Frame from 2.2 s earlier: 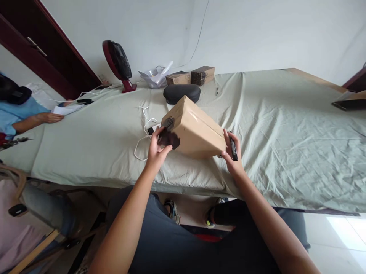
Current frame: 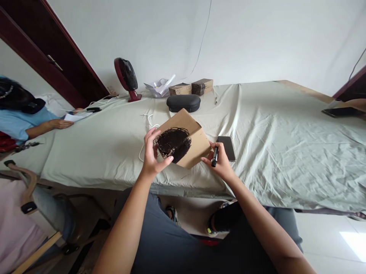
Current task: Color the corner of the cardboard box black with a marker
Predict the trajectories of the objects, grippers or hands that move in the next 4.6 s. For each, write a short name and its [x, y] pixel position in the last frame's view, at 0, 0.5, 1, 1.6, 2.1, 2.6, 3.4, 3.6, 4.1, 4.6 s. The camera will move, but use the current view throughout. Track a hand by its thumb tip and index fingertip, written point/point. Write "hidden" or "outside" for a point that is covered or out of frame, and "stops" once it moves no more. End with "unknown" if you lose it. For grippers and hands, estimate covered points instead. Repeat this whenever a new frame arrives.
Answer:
cardboard box with black corner: [183, 139] [187, 138] [185, 138] [180, 138] [180, 139] [191, 141] [181, 142] [184, 142] [184, 137] [179, 138]
black marker: [215, 156] [231, 149] [225, 151] [210, 157] [222, 153] [213, 163] [214, 166] [219, 156] [214, 161] [225, 156]
left hand: [172, 156]/[159, 132] [162, 146]/[164, 139] unknown
right hand: [201, 160]/[212, 150] [212, 163]/[225, 143] [203, 167]/[222, 145] [195, 163]/[207, 153] [213, 151]/[213, 148] [206, 156]/[201, 156] [204, 157]/[198, 159] [209, 150]/[205, 150] [206, 157]/[202, 156] [217, 152]/[212, 149]

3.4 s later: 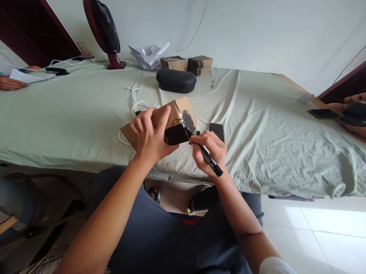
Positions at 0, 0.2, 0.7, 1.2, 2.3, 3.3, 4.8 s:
black marker: [205, 154] [212, 143] [206, 148] [218, 143] [201, 139] [210, 155] [201, 143]
black marker cap: hidden hidden hidden [198, 135] hidden [176, 135] [200, 134]
left hand: [180, 138]/[167, 107] [179, 142]/[166, 109] [178, 140]/[143, 99] [170, 131]/[138, 101] [167, 123]/[149, 101] [171, 127]/[173, 131] [135, 115]/[138, 115]
right hand: [195, 143]/[189, 144] [202, 135]/[198, 135] [198, 142]/[194, 141] [211, 138]/[206, 135] [202, 140]/[196, 134] [197, 151]/[190, 153] [209, 138]/[223, 130]

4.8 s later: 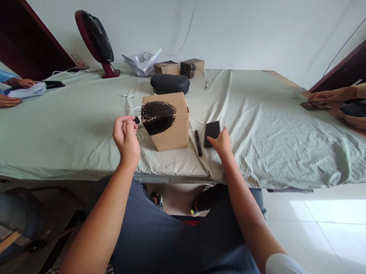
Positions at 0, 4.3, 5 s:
cardboard box with black corner: [166, 120] [173, 123] [174, 133]
left hand: [130, 121]/[134, 120] [172, 149]/[167, 142] unknown
right hand: [205, 138]/[218, 129] [217, 138]/[214, 138] [218, 140]/[219, 134]

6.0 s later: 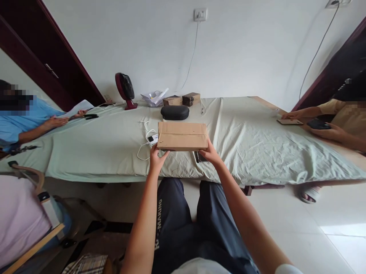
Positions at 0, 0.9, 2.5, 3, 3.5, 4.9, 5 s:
left hand: [168, 151]/[162, 148] [174, 146]/[173, 147] [172, 148]/[169, 149] [162, 145]/[168, 145] [168, 147]/[173, 148] [180, 154]/[162, 144] [180, 155]/[163, 144]

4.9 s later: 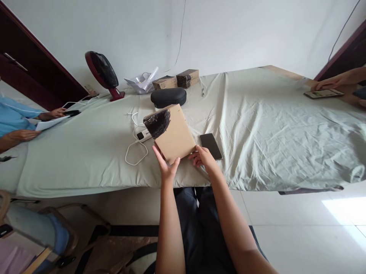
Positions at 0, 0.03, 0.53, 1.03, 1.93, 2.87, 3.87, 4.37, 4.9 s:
cardboard box with black corner: [172, 132] [172, 132] [170, 124] [170, 125] [171, 127] [175, 128] hidden hidden [175, 129]
black marker: hidden hidden [194, 148] [191, 139] [200, 145] [216, 128] [172, 141] [167, 143] [178, 113]
left hand: [177, 157]/[151, 145] [177, 157]/[152, 145] [170, 136]/[156, 138] unknown
right hand: [195, 146]/[192, 152] [195, 147]/[192, 151] [191, 147]/[191, 150] [183, 140]/[186, 129] [197, 146]/[197, 144] [217, 127]/[203, 129] [161, 134]/[164, 133] [162, 135]/[163, 137] [169, 115]/[172, 118]

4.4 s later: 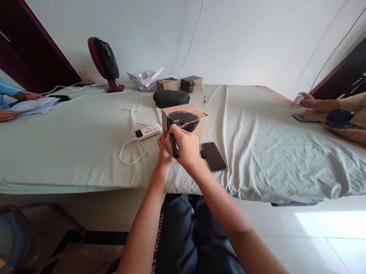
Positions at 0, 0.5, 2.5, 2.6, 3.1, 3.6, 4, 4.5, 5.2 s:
black marker: [174, 145] [193, 117] [199, 145] [201, 142] [208, 114] [216, 109] [206, 109] [230, 130] [213, 164]
black marker cap: [203, 154] [203, 154] [203, 154] [203, 154] [203, 154] [203, 154] [203, 154] [203, 154] [196, 153]
right hand: [169, 137]/[171, 138] [182, 117]/[185, 120] [185, 135]/[182, 136] [189, 131]/[187, 132] [196, 112]/[198, 119] [203, 110]/[206, 118] [193, 109]/[200, 117] [217, 122]/[213, 125] [207, 158]/[206, 154]

